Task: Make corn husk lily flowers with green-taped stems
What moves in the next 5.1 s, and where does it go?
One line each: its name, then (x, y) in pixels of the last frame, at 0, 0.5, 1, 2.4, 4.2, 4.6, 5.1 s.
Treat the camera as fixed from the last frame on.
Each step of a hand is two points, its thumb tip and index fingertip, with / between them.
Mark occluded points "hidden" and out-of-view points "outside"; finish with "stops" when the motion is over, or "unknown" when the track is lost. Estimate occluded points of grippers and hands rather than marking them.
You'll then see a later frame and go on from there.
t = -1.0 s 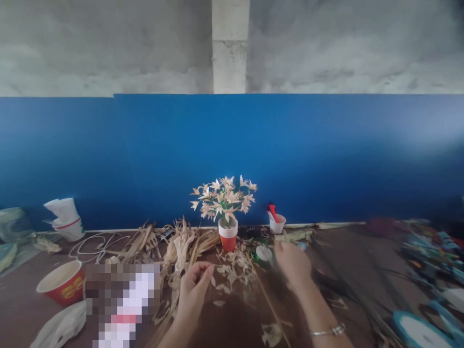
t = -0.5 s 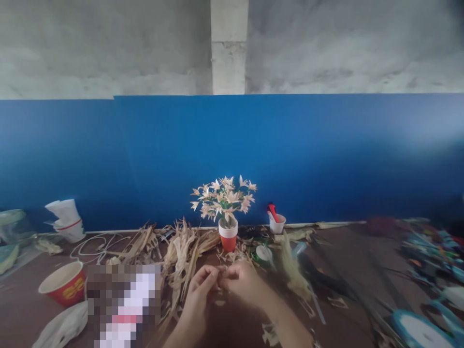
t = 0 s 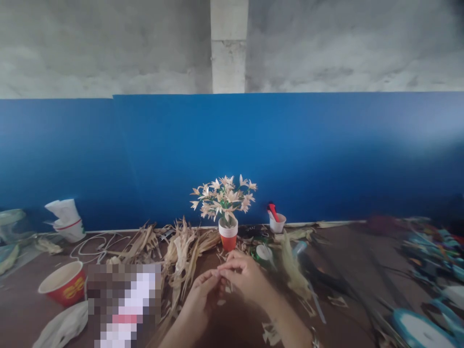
black hot glue gun: (319, 279) (319, 279) (319, 279) (279, 254) (239, 278) (240, 279) (243, 272)
corn husk flower on thin stem: (219, 272) (225, 274) (227, 272) (230, 279) (218, 268) stops
left hand: (221, 274)/(222, 279) (228, 278)/(226, 285) (231, 284)/(234, 279) (231, 279)/(232, 287) (220, 270)/(218, 274) stops
right hand: (222, 270)/(217, 271) (229, 268)/(232, 278) (230, 271)/(239, 288) (277, 261)/(275, 255) (238, 285)/(239, 279) (238, 286)/(240, 279) unknown

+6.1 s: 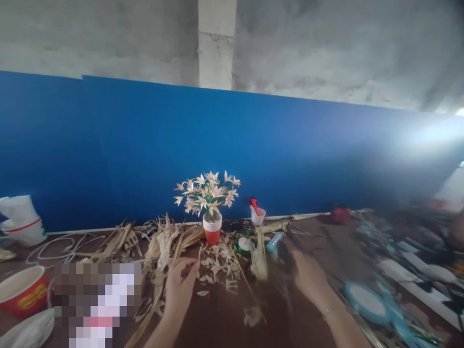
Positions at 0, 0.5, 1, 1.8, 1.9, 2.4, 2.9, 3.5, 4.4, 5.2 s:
black hot glue gun: (285, 256) (285, 262) (285, 262) (285, 262) (285, 262) (285, 262) (285, 262) (285, 262) (231, 261) (219, 267)
small corn husk petal: hidden hidden (204, 266) (202, 254) (203, 254) (202, 252) (204, 255) hidden hidden hidden
right hand: (295, 271)/(286, 256) (215, 273)/(211, 275) (208, 270)/(203, 272) (208, 257)/(204, 257) (208, 257)/(204, 258) (209, 251)/(205, 246) (206, 250)/(205, 254) (228, 244)/(225, 239) (225, 268)/(225, 264) (217, 271)/(221, 275)

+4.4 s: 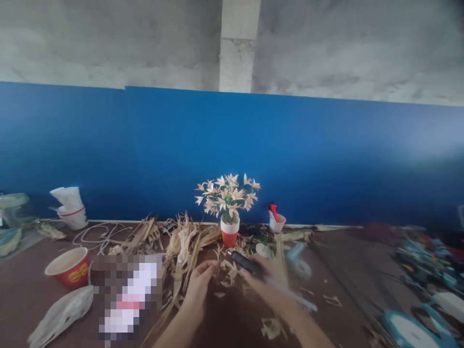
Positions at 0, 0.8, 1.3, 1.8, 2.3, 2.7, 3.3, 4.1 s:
black hot glue gun: (250, 266) (238, 271) (239, 268) (265, 279) (302, 272) (310, 276) stops
small corn husk petal: (219, 295) (219, 295) (219, 295) (219, 295) (219, 295) (218, 294) (224, 256) (224, 261)
left hand: (220, 263)/(219, 269) (220, 263)/(219, 268) (220, 263)/(219, 269) (217, 263)/(216, 267) (213, 258)/(212, 262) (213, 258)/(210, 261) (221, 264)/(219, 272) (226, 269)/(223, 276)
right hand: (242, 272)/(242, 269) (234, 275)/(238, 279) (235, 273)/(238, 274) (277, 283)/(268, 271) (291, 274)/(282, 266) (225, 295)/(218, 293) (233, 260)/(225, 258) (232, 262)/(227, 264)

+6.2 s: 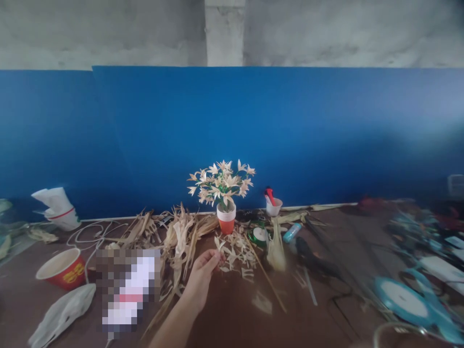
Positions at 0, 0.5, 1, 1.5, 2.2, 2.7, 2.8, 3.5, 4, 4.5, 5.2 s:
black hot glue gun: (308, 257) (305, 252) (243, 256) (236, 266) (237, 266) (238, 267) (238, 267) (239, 266) (255, 264) (276, 260) (302, 254)
corn husk flower on thin stem: (218, 246) (220, 244) (218, 244) (219, 244) (219, 245) (219, 244) (219, 244) (219, 244) (216, 244) (207, 240) (205, 240)
left hand: (220, 253)/(221, 261) (223, 254)/(221, 263) (220, 251)/(220, 257) (221, 252)/(221, 258) (222, 252)/(221, 258) (222, 252)/(221, 258) (222, 252)/(221, 258) (221, 252)/(220, 257) (218, 252)/(218, 256) (209, 247)/(210, 249) (209, 246)/(209, 249)

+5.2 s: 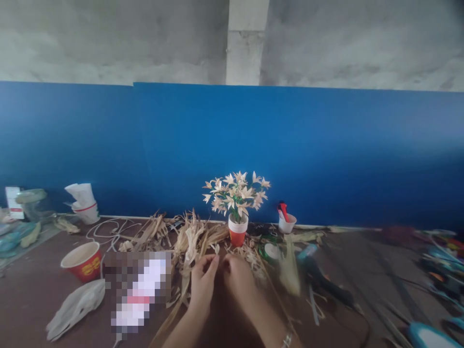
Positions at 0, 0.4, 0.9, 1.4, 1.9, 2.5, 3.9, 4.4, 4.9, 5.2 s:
corn husk flower on thin stem: (216, 249) (221, 252) (225, 253) (225, 253) (226, 255) stops
left hand: (220, 257)/(219, 260) (223, 259)/(223, 261) (226, 260)/(225, 265) (226, 261)/(226, 265) (228, 263)/(227, 268) (230, 263)/(229, 269) (231, 263)/(230, 269) stops
right hand: (227, 264)/(223, 267) (232, 252)/(229, 249) (236, 251)/(229, 244) (237, 254)/(233, 254) (234, 254)/(230, 254) (233, 255)/(230, 255) (239, 249)/(236, 247) (232, 253)/(231, 260) (232, 262)/(229, 256) (232, 261)/(229, 257)

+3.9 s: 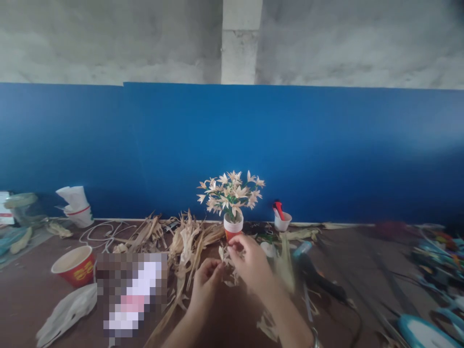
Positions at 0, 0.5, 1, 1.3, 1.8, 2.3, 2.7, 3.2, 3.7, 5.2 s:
right hand: (233, 249)/(230, 247) (226, 253)/(226, 260) (227, 262)/(224, 256) (227, 261)/(224, 257) (225, 263)/(224, 257) (226, 262)/(224, 256) (232, 250)/(230, 257) (232, 258)/(229, 256) (231, 262)/(230, 260) (223, 267)/(226, 271)

